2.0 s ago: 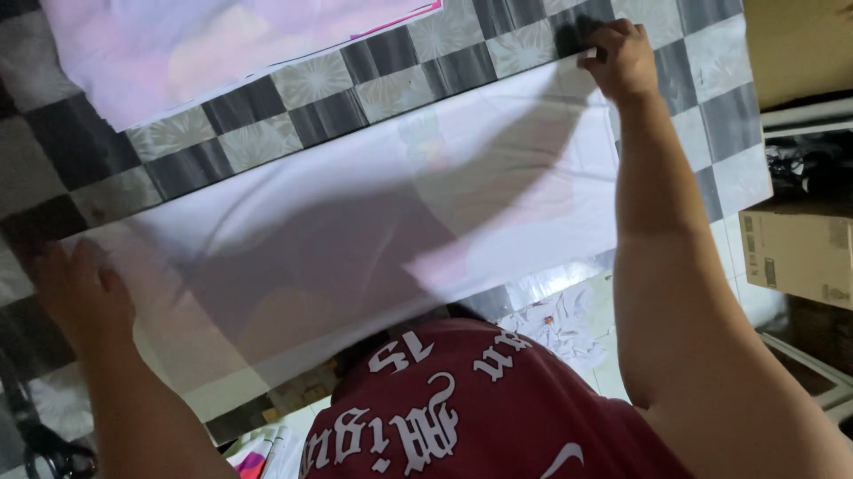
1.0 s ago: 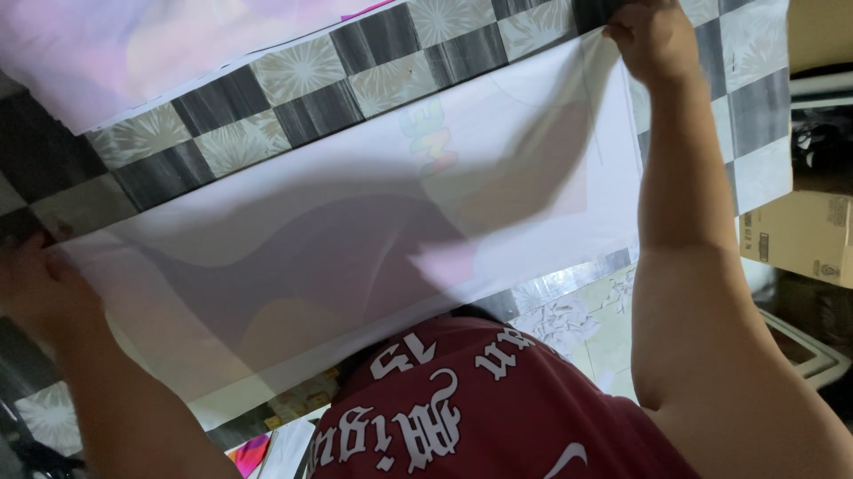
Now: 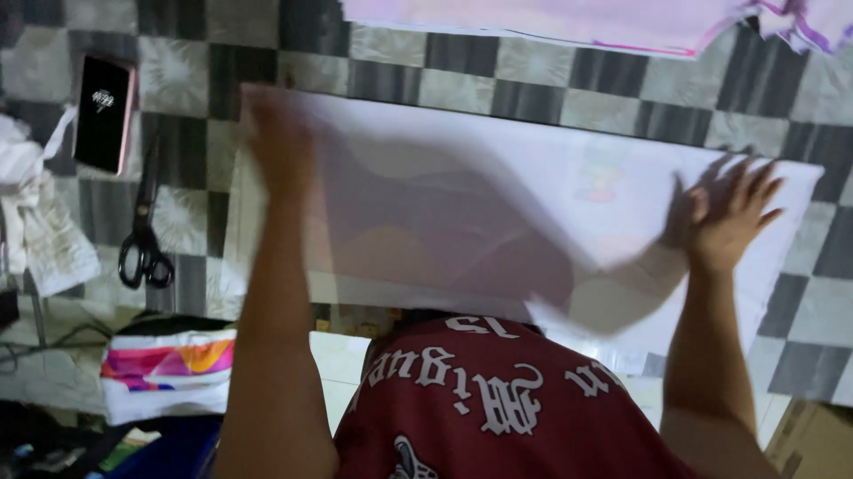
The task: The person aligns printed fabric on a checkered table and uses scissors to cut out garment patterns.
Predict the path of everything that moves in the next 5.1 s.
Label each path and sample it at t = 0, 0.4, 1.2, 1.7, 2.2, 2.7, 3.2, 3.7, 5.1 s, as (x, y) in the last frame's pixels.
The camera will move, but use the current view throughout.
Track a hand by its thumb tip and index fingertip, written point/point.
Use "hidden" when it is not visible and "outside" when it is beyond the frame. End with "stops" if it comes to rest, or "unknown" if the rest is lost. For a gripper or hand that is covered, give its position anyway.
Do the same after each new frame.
large black scissors: (144, 226) (144, 226) (144, 226) (145, 218) (200, 311) (274, 404) (248, 407) (233, 358) (254, 315)
left hand: (299, 116)/(263, 90) (294, 131)/(259, 103) (191, 264)/(135, 253) (159, 242)/(135, 225) (210, 337)/(220, 309) (258, 427)/(266, 382) (238, 291)/(237, 289) (218, 293)/(212, 295) (202, 296)/(194, 300)
right hand: (695, 188)/(750, 162) (695, 189)/(742, 161) (711, 290)/(768, 287) (455, 335)/(460, 322) (232, 377)/(229, 348) (273, 448)/(282, 423) (239, 455)/(268, 429) (218, 398)/(247, 388) (242, 346)/(261, 346)

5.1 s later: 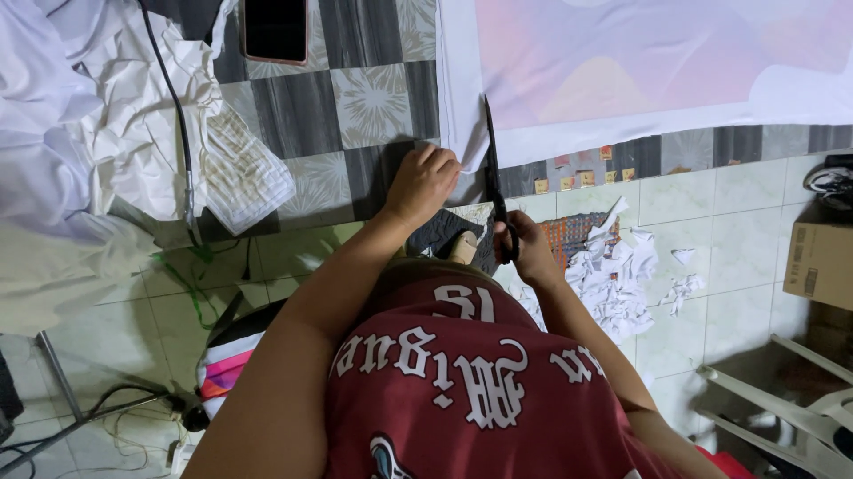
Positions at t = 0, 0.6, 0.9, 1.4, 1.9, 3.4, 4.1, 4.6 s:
large black scissors: (497, 186) (491, 150) (489, 149) (489, 109) (492, 92) (483, 16) (484, 132) (767, 328)
white fabric offcut strip: hidden hidden hidden hidden (458, 55) (455, 49) (457, 91) (694, 320)
left hand: (456, 168)/(452, 173) (450, 178)/(451, 172) (449, 177)/(452, 170) (455, 168)/(451, 169) (457, 167)/(449, 168) (458, 166)/(451, 162) (489, 197)/(493, 190) (551, 174)/(570, 158)
right hand: (492, 222)/(493, 229) (482, 181)/(487, 203) (481, 180)/(491, 202) (486, 137)/(486, 165) (490, 121)/(490, 149) (481, 38)/(482, 78) (497, 204)/(502, 178) (714, 333)/(735, 344)

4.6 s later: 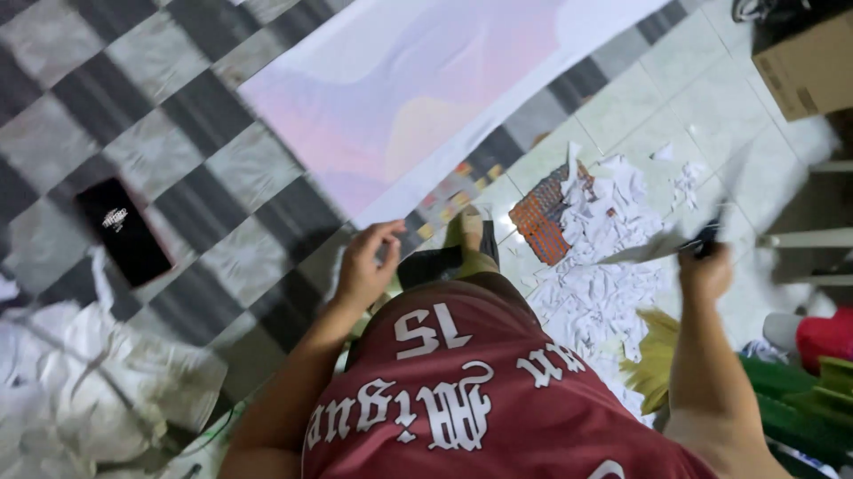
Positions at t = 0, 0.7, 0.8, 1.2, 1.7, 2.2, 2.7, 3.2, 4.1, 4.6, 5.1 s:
folded pastel printed fabric: (446, 73) (446, 73) (446, 73) (446, 73) (470, 46) (500, 14) (493, 14) stops
large black scissors: (720, 220) (708, 23) outside outside outside outside outside outside (702, 25) (689, 17) (691, 7)
left hand: (397, 241)/(400, 222) (460, 124)/(432, 96) (479, 131)/(466, 108) (514, 95)/(511, 95) (503, 114)/(500, 109) (510, 109)/(507, 108) (406, 155)/(369, 161) (400, 187)/(360, 184) (409, 186)/(379, 182) (412, 184)/(381, 178) (414, 181)/(384, 173)
right hand: (682, 248)/(707, 246) (687, 74)/(707, 73) (698, 30)/(720, 23) outside outside outside outside (732, 19)/(732, 12) (725, 45)/(714, 61) (717, 33)/(699, 59) (725, 21)/(697, 54)

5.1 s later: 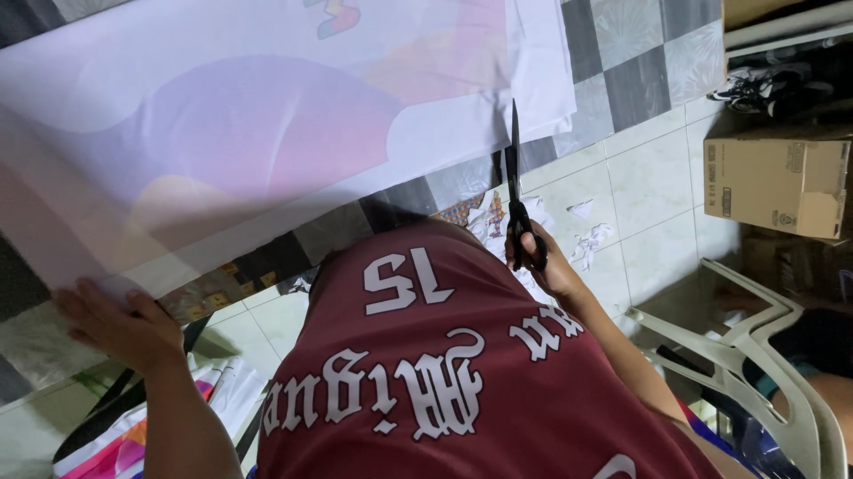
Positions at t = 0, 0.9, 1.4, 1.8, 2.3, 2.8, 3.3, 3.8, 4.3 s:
large black scissors: (516, 193) (510, 186) (511, 162) (512, 161) (513, 145) (514, 134) (516, 111) (515, 110) (514, 75)
right hand: (526, 236)/(510, 240) (513, 227)/(505, 233) (508, 199)/(505, 209) (506, 201)/(515, 210) (513, 184)/(509, 196) (507, 174)/(516, 184) (515, 148)/(514, 167) (507, 148)/(514, 160) (507, 111)/(516, 138)

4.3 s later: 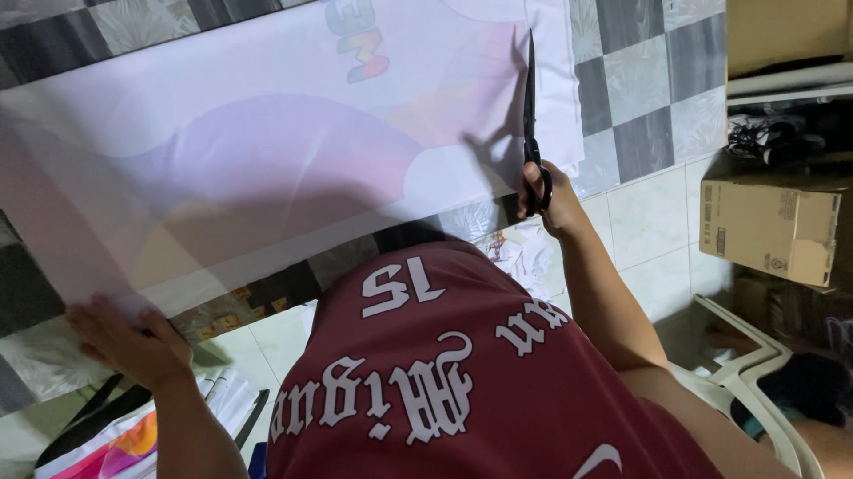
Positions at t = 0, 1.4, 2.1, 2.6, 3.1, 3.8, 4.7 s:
large black scissors: (532, 130) (531, 70) (540, 36) (564, 37) (614, 284) (640, 123) (608, 27)
white fabric offcut strip: hidden (560, 52) (560, 52) (597, 88) (605, 290) hidden hidden
left hand: (126, 314)/(87, 298) (134, 310)/(88, 298) (145, 330)/(92, 311) (225, 360)/(173, 366) (290, 272)/(260, 272) (522, 224)/(511, 195) (532, 186)/(528, 182)
right hand: (523, 164)/(528, 186) (527, 100)/(524, 135) (533, 56)/(535, 89) (560, 104)/(573, 70) (609, 313)/(620, 297) (662, 175)/(660, 156) (650, 44)/(651, 39)

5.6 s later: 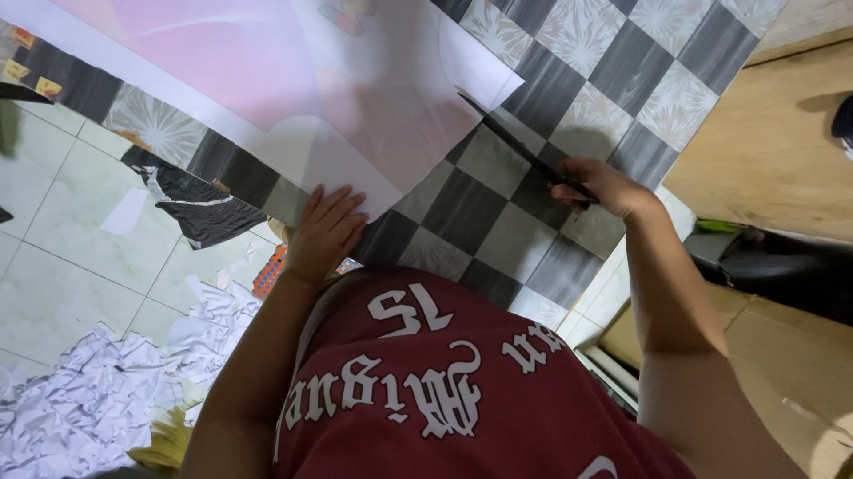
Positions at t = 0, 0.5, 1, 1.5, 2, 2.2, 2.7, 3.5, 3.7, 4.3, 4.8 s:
large black scissors: (530, 157) (526, 158) (517, 165) (495, 149) (489, 154) (485, 156) (463, 137) (446, 139) (442, 134) (423, 134) (417, 117)
left hand: (365, 223)/(366, 216) (367, 223)/(367, 216) (365, 224)/(366, 218) (363, 225)/(363, 220) (362, 224)/(363, 219) (361, 224)/(362, 219) (359, 225)/(358, 220) (358, 226)/(357, 221) (358, 227)/(356, 222) (320, 194)/(318, 174) (242, 143)/(209, 90)
right hand: (546, 193)/(556, 190) (541, 197)/(553, 196) (527, 205)/(541, 205) (506, 187)/(521, 194) (495, 191)/(507, 197) (490, 195)/(504, 200) (467, 169)/(480, 183) (443, 164)/(455, 187) (439, 155)/(451, 179) (418, 153)/(425, 183) (412, 141)/(417, 171)

